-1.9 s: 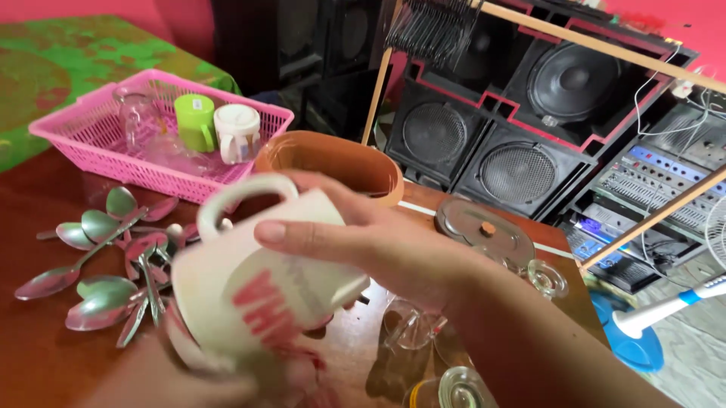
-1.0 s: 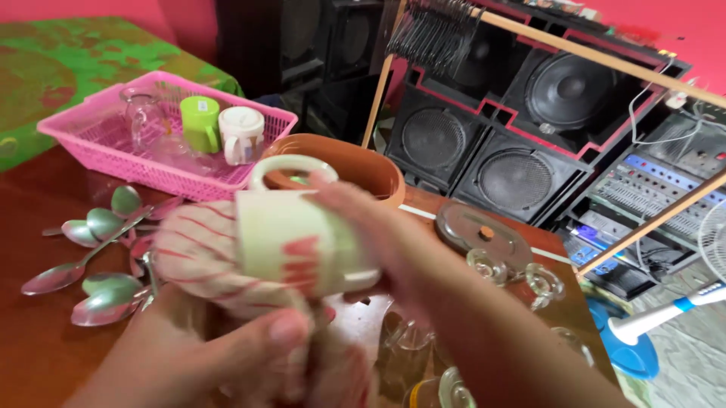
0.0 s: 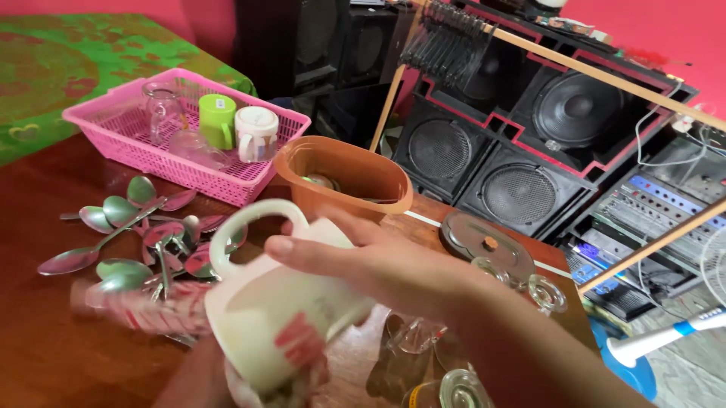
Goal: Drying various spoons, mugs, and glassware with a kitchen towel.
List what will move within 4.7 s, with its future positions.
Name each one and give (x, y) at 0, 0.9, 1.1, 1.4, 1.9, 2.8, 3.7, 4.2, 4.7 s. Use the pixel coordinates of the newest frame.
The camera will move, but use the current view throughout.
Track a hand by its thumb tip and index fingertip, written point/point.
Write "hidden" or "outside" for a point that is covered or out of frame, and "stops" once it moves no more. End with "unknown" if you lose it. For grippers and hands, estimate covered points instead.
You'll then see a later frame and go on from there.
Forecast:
white ceramic mug with red lettering: (289, 300) (215, 259) (182, 287) (278, 251) (290, 207) (308, 213) (281, 217) (291, 201) (319, 213)
red and white checked kitchen towel: (193, 323) (125, 291) (155, 284) (202, 273) (228, 304) (256, 253) (243, 326) (241, 236) (255, 232)
left hand: (265, 299)/(259, 262) (136, 256)/(120, 263) unknown
right hand: (286, 236)/(280, 255) (330, 253)/(267, 304) (322, 239)/(246, 285) (289, 282)/(324, 265) (288, 247)/(292, 216) (339, 207)/(332, 218) (330, 192)/(312, 204) (288, 204)/(294, 205) (321, 218)/(321, 210)

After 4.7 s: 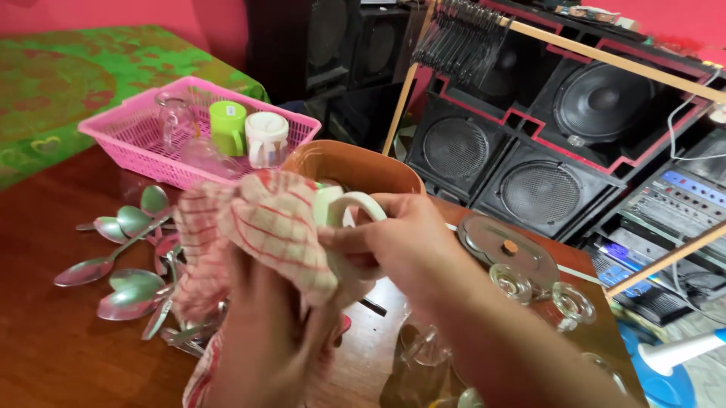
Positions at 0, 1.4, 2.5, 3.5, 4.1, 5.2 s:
white ceramic mug with red lettering: (322, 221) (295, 279) (334, 272) (338, 278) (314, 248) (317, 255)
red and white checked kitchen towel: (255, 244) (261, 361) (296, 323) (286, 347) (267, 304) (232, 313)
left hand: (320, 266)/(272, 216) (326, 315)/(322, 260) (332, 343)/(342, 293) (350, 308)/(357, 288) (289, 279)/(293, 275) (310, 254)/(321, 245)
right hand: (326, 226)/(325, 216) (318, 193)/(296, 211) (339, 190)/(314, 216) (344, 192)/(307, 213) (306, 185)/(294, 204) (321, 150)/(283, 176)

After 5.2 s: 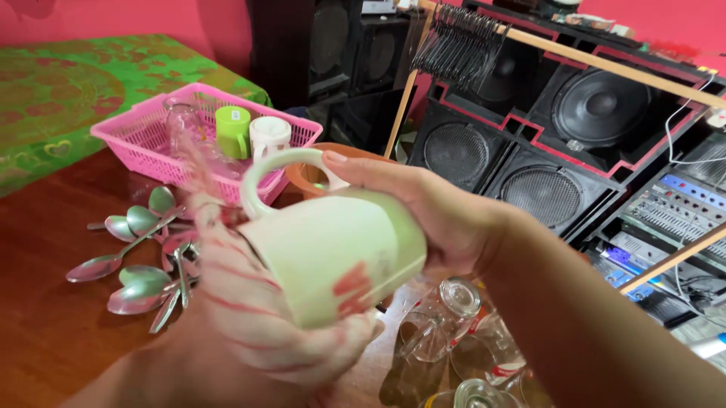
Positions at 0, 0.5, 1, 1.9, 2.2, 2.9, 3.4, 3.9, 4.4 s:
white ceramic mug with red lettering: (335, 255) (339, 244) (265, 291) (251, 174) (252, 186) (352, 172) (326, 197) (261, 212) (230, 136)
red and white checked kitchen towel: (255, 306) (286, 302) (191, 255) (221, 322) (210, 338) (285, 343) (274, 363) (253, 367) (206, 248)
left hand: (329, 253)/(338, 246) (315, 275)/(324, 253) (239, 183)/(253, 196) (191, 178)/(257, 172) (179, 214)/(231, 219) (221, 221)/(291, 236) (186, 230)/(249, 229) (202, 233)/(239, 234) (219, 122)/(234, 127)
right hand: (340, 157)/(303, 181) (356, 154)/(310, 188) (347, 236)/(300, 268) (285, 198)/(269, 204) (259, 256)/(291, 219) (336, 227)/(368, 220) (319, 264)/(354, 255) (284, 246)/(285, 253) (243, 199)/(273, 163)

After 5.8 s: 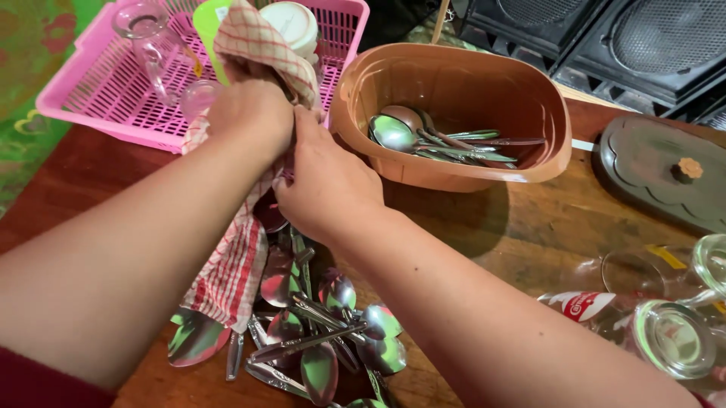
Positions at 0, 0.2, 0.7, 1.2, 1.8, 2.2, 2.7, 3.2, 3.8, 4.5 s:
white ceramic mug with red lettering: (304, 91) (297, 87) (278, 107) stops
red and white checked kitchen towel: (238, 215) (236, 219) (161, 95) outside outside outside outside outside hidden outside
clear glass mug with red and white logo: (624, 331) (624, 331) (624, 331) (624, 331) (591, 379) (583, 272) outside outside outside outside
left hand: (279, 105)/(263, 106) (273, 126)/(262, 125) (222, 184)/(169, 58) (503, 364)/(471, 289) (540, 401)/(528, 378) (448, 384)/(358, 306) outside unknown
right hand: (284, 182)/(303, 104) (277, 204)/(293, 117) outside/(202, 239) outside/(608, 396) (603, 371)/(634, 314) (709, 301)/(673, 285) (638, 310)/(505, 395) outside unknown

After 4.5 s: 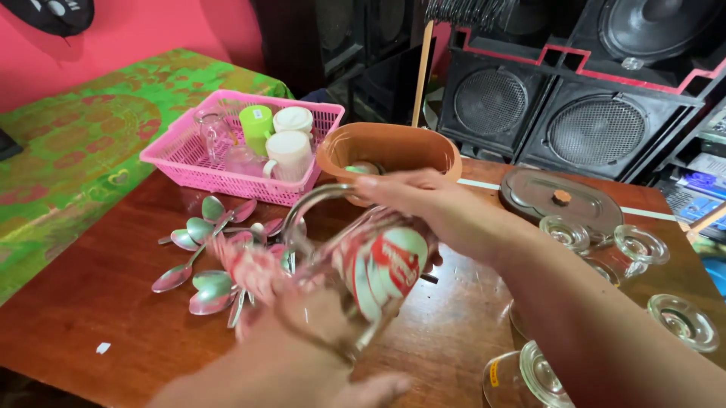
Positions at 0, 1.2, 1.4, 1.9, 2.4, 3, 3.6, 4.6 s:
red and white checked kitchen towel: (295, 278) (306, 344) (304, 333) (295, 337) (307, 338) (325, 338) (310, 335) (207, 194)
clear glass mug with red and white logo: (365, 274) (365, 230) (363, 206) (351, 229) (352, 236) (360, 230) (385, 237) (345, 232)
left hand: (352, 299)/(362, 257) (390, 293)/(399, 232) (371, 257)/(347, 204) (355, 264)/(337, 227) (359, 308)/(380, 226) (364, 301)/(365, 221) (351, 293)/(373, 256) (336, 189)/(329, 158)
right hand: (372, 177)/(363, 226) (396, 152)/(377, 210) (413, 147)/(378, 200) (426, 142)/(352, 189) (393, 147)/(360, 207) (399, 145)/(374, 196) (389, 179)/(367, 234) (338, 212)/(330, 203)

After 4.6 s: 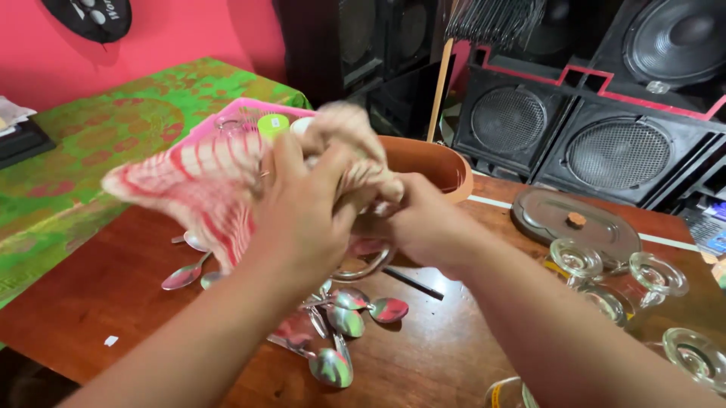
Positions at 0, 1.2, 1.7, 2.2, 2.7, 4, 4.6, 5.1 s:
red and white checked kitchen towel: (233, 187) (348, 228) (319, 241) (252, 276) (295, 256) (309, 148) (339, 263) (301, 296)
clear glass mug with red and white logo: (361, 232) (387, 195) (357, 249) (370, 150) (376, 157) (387, 220) (391, 241) (360, 173)
left hand: (354, 189)/(350, 158) (357, 122)/(381, 138) (384, 109)/(401, 142) (303, 168)/(348, 170) (278, 145)/(343, 149) (359, 138)/(392, 160) (390, 143)/(415, 126) (301, 227)/(309, 199)
right hand: (355, 212)/(348, 203) (376, 215)/(371, 207) (376, 235)/(381, 239) (430, 146)/(415, 152) (425, 165)/(412, 175) (383, 198)/(369, 206) (376, 240)/(365, 214) (381, 202)/(383, 206)

